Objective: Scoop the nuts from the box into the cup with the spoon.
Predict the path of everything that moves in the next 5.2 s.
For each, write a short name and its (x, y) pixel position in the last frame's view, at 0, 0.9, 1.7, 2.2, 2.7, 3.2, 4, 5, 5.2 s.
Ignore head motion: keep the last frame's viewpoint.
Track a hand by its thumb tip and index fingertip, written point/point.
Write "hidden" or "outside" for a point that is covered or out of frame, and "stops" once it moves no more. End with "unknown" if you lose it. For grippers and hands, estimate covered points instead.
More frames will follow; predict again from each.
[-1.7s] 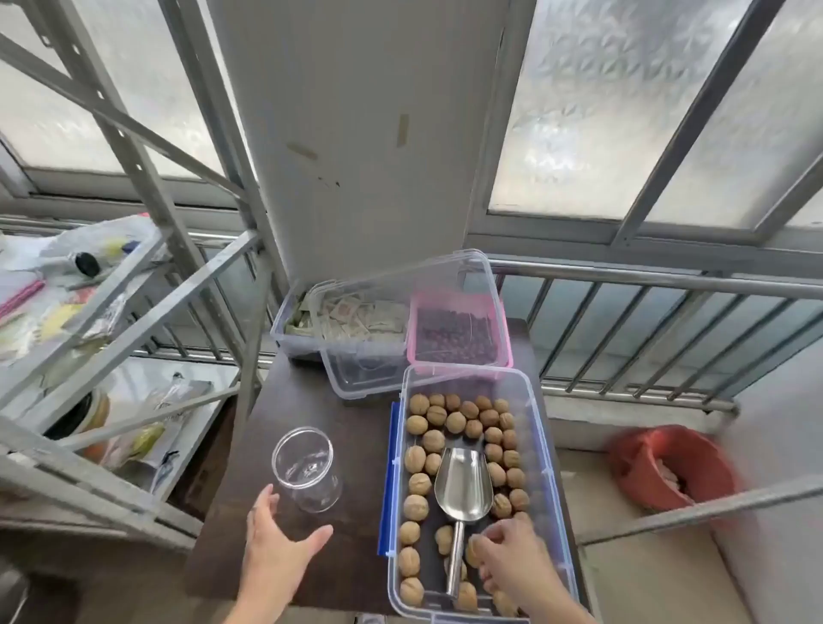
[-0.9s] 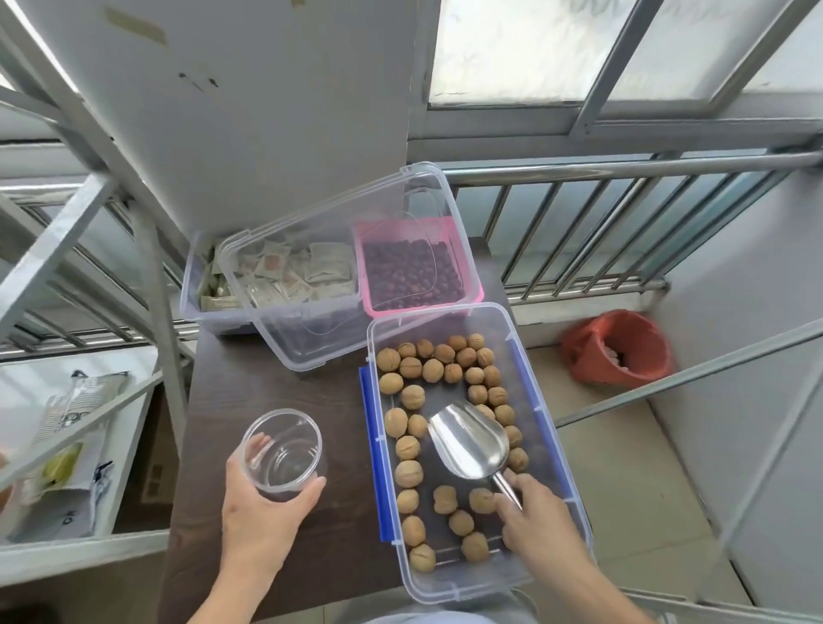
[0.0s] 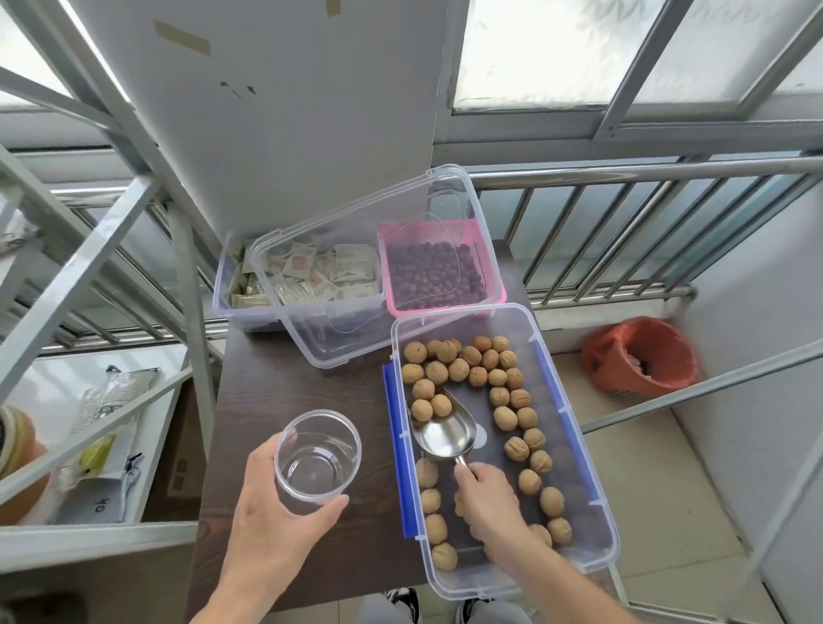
clear plastic cup: (316, 462) (374, 414) (445, 399) (407, 391) (390, 391) (394, 396) (404, 402) (451, 394) (459, 400)
metal scoop: (445, 428) (488, 408) (553, 404) (589, 365) (522, 488) (535, 492) (500, 390) (617, 420) (613, 428)
left hand: (350, 509)/(302, 435) (392, 464)/(365, 389) (450, 445)/(422, 363) (422, 440)/(391, 373) (418, 443)/(382, 377) (419, 452)/(388, 378) (427, 461)/(394, 381) (467, 445)/(432, 361) (469, 455)/(437, 363)
right hand: (461, 467)/(457, 495) (518, 458)/(527, 489) (617, 411)/(661, 435) (678, 397)/(696, 442) (512, 530)/(529, 544) (540, 532)/(553, 556) (513, 427)/(506, 446) (763, 456)/(686, 459) (766, 458)/(692, 462)

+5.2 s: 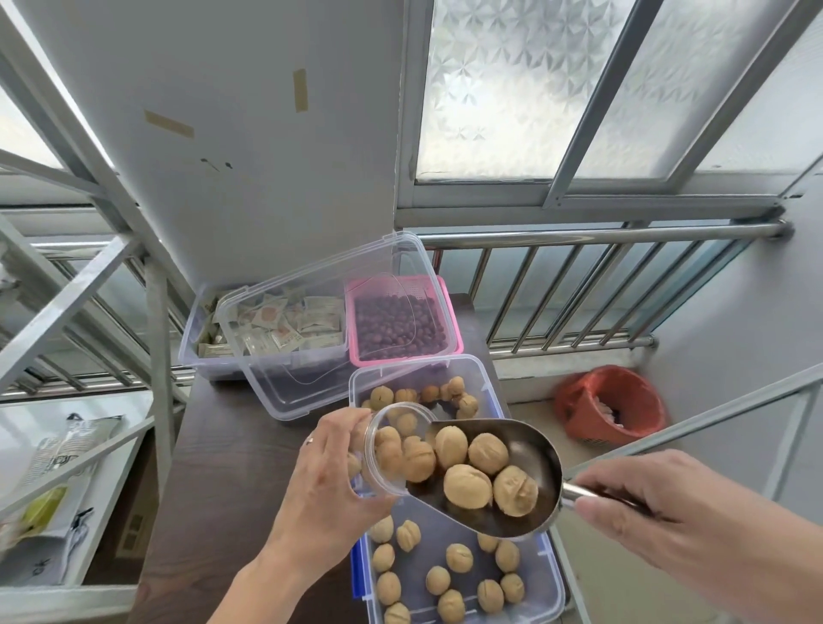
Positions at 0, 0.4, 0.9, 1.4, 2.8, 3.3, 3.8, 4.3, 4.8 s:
clear plastic cup: (392, 450) (388, 456) (336, 441) (309, 456) (336, 448) (355, 447) (370, 451) (372, 447) (367, 444)
metal scoop: (494, 476) (497, 476) (480, 494) (427, 458) (488, 423) (478, 459) (462, 463) (456, 437) (469, 440)
left hand: (400, 505)/(375, 415) (405, 504)/(373, 424) (368, 488)/(326, 421) (348, 508)/(296, 433) (357, 497)/(319, 428) (375, 493)/(339, 420) (388, 499)/(350, 418) (402, 496)/(359, 418) (398, 498)/(354, 425)
right hand: (599, 500)/(580, 508) (567, 476)/(582, 480) (522, 550)/(526, 579) (445, 496)/(441, 515) (537, 487)/(518, 497) (560, 488)/(534, 497) (544, 481)/(540, 487) (523, 445)/(531, 449) (542, 445)/(552, 443)

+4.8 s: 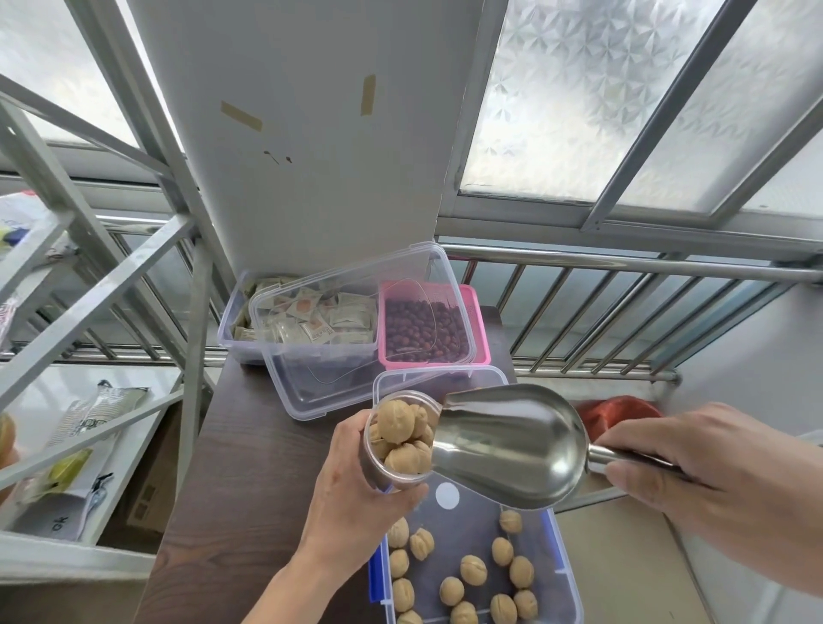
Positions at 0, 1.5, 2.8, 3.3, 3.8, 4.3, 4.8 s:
clear plastic cup: (401, 441) (329, 432) (371, 430) (363, 435) (356, 440) (348, 445) (307, 476)
metal scoop: (517, 446) (422, 468) (499, 439) (496, 460) (494, 478) (492, 494) (486, 485)
left hand: (427, 498)/(392, 421) (364, 485)/(316, 420) (392, 484)/(356, 413) unknown
right hand: (597, 459)/(601, 460) (443, 503)/(448, 528) (567, 477)/(560, 498) unknown

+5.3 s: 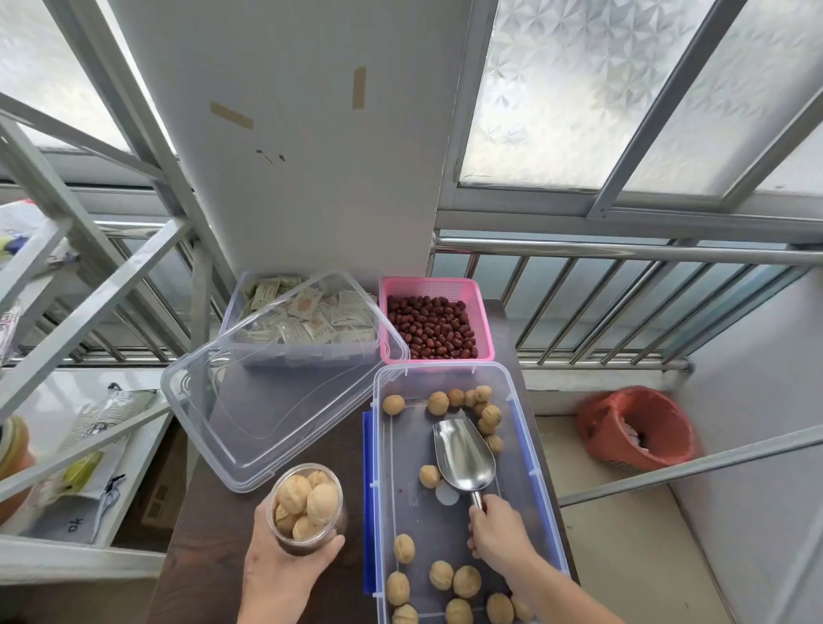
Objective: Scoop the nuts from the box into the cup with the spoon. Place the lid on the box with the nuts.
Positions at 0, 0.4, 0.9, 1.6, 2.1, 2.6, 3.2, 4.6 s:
clear plastic lid: (283, 378) (283, 378) (283, 378) (287, 374) (266, 361) (244, 339) (537, 572) (475, 514)
left hand: (350, 556)/(294, 490) (346, 549)/(300, 492) (324, 565)/(283, 485) (211, 421)/(214, 429) (189, 381)/(195, 383) (160, 394)/(169, 397) (389, 608)/(389, 586) (398, 542)/(384, 529)
right hand: (481, 509)/(478, 527) (475, 520)/(473, 522) (465, 499)/(469, 505) (487, 526)/(506, 486) (479, 532)/(497, 489) (484, 482)/(494, 446) (603, 518)/(586, 501) (520, 492)/(533, 495)

